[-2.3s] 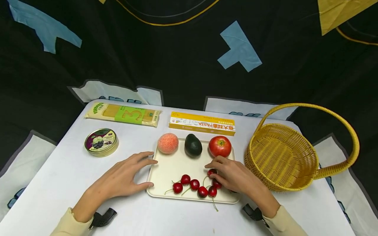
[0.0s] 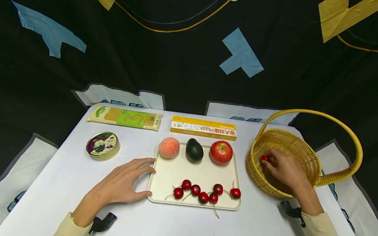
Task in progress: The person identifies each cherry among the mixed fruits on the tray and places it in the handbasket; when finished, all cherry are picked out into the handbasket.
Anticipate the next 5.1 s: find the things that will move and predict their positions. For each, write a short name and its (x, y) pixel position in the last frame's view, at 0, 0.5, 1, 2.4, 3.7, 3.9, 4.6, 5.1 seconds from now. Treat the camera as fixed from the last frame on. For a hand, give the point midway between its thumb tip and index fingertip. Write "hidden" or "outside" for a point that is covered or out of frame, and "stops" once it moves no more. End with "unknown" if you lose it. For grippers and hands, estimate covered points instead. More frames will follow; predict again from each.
red cherry: (236, 193) (236, 193) (236, 193) (236, 193) (259, 169) (263, 166) (262, 164) (262, 162)
right hand: (258, 160) (256, 160) (260, 157) (225, 192) (250, 172) (255, 169) (255, 165) (255, 163)

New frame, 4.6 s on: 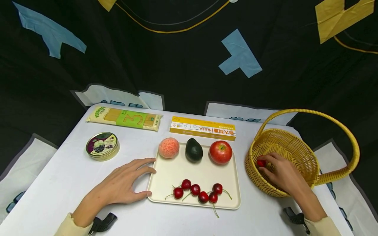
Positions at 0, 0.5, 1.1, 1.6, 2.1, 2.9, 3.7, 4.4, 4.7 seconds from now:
red cherry: (217, 189) (217, 189) (217, 189) (217, 189) (217, 189) (217, 189) (217, 188) (230, 171) (247, 161)
right hand: (254, 164) (254, 163) (255, 161) (258, 157) (245, 156) (217, 180) (212, 189) (225, 174) (241, 164)

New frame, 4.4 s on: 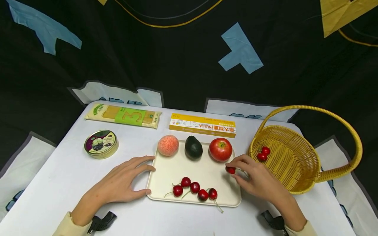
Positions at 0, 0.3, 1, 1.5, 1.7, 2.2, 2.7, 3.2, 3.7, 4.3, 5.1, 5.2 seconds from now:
red cherry: (230, 169) (248, 159) (262, 156) stops
right hand: (225, 172) (242, 161) (256, 158) (255, 159) (254, 158) (254, 158) (257, 157) (250, 155) (236, 162) (217, 176) (205, 195) (205, 196)

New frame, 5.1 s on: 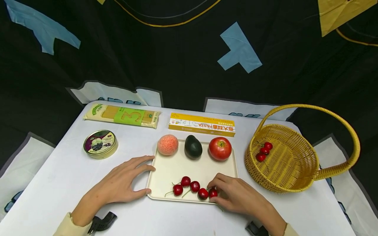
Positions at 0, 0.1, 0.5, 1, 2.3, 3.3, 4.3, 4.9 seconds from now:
red cherry: (213, 193) (213, 193) (215, 192) (227, 177) (261, 158) (259, 160) stops
right hand: (205, 194) (205, 195) (207, 194) (220, 180) (253, 159) (251, 161) (253, 156) (235, 163)

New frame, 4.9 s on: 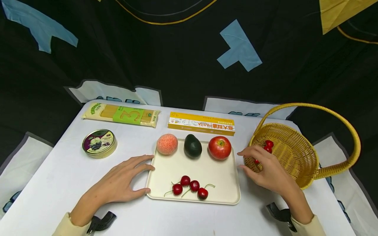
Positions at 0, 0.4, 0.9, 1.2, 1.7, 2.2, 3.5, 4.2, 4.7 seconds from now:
red cherry: (203, 193) (203, 193) (203, 193) (203, 194) (206, 195) (216, 184) (272, 149) (276, 150) (275, 152)
right hand: (234, 162) (219, 176) (204, 192) (200, 197) (201, 197) (211, 187) (265, 151) (268, 151) (268, 152)

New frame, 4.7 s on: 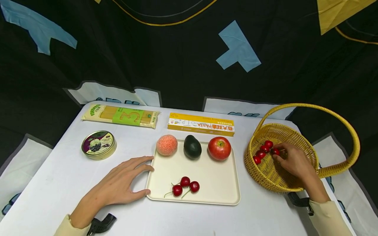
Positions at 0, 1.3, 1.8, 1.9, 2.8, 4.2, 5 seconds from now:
red cherry: (194, 186) (194, 186) (194, 186) (194, 186) (194, 189) (237, 168) (265, 155)
right hand: (268, 152) (240, 153) (216, 162) (207, 167) (188, 190) (230, 171) (258, 156)

